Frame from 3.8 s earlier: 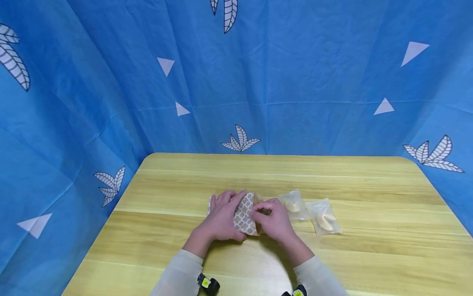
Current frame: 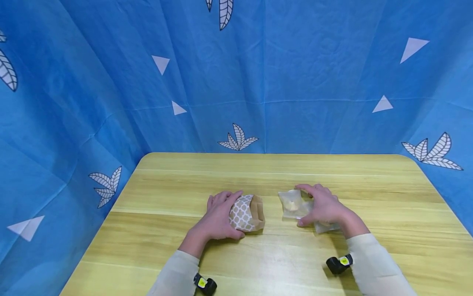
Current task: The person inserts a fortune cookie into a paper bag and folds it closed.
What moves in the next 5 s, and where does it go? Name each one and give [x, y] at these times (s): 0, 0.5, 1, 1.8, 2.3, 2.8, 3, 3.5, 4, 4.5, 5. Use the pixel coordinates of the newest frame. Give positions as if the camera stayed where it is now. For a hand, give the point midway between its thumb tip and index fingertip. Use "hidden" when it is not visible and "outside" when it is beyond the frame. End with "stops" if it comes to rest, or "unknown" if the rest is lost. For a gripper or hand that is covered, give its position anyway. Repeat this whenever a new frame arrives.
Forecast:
wrapped fortune cookie: [293, 205] [292, 200] [282, 203] [267, 212] [265, 209] [262, 212] [260, 213] [258, 212] [255, 212] hidden hidden
right hand: [296, 204] [297, 200] [287, 202] [273, 211] [271, 208] [265, 211] [266, 209] [266, 207] [261, 210] [256, 211] [269, 208]

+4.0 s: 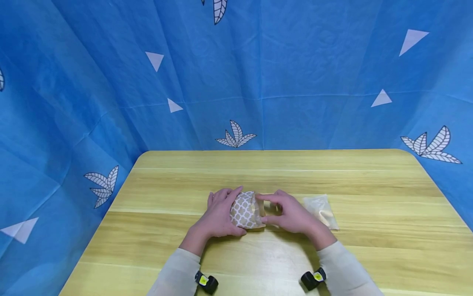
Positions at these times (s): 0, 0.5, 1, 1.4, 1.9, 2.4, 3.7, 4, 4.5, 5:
wrapped fortune cookie: [321, 213] [321, 213] [321, 213] [321, 213] [321, 213] [321, 213] [321, 215] [322, 213] [312, 211] [292, 208]
right hand: [260, 208] [254, 209] [267, 205] [297, 205] [323, 210] [326, 211] [324, 213] [325, 213] [316, 210] [297, 207]

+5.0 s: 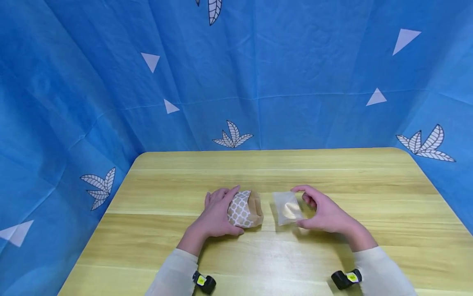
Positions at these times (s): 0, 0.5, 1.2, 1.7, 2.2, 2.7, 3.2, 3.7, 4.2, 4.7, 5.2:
patterned paper bag: [234, 210] [234, 210] [235, 211] [236, 211] [235, 211] [236, 212] [236, 211] [236, 210] [237, 211] [238, 210] [239, 220]
wrapped fortune cookie: [288, 208] [273, 209] [263, 209] [260, 210] [257, 211] [256, 211] [254, 210] hidden hidden hidden hidden
right hand: [294, 207] [280, 207] [268, 206] [264, 208] [266, 205] [264, 206] [257, 208] [256, 208] [255, 208] [256, 207] [270, 198]

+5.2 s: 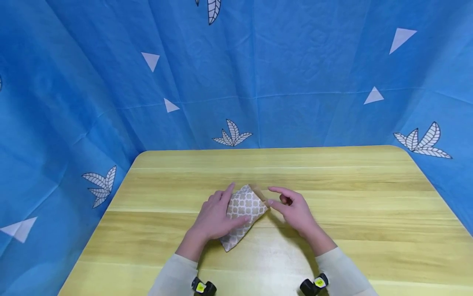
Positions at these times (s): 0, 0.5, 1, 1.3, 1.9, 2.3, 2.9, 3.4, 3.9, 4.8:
patterned paper bag: [239, 216] [241, 218] [241, 219] [245, 218] [256, 217] [255, 215] [255, 217] stops
left hand: [243, 198] [233, 194] [233, 190] [238, 190] [245, 189] [247, 187] [249, 190] stops
right hand: [269, 195] [267, 199] [257, 194] [259, 191] [266, 190] [266, 190] [266, 189] [267, 191] [270, 190] [271, 191]

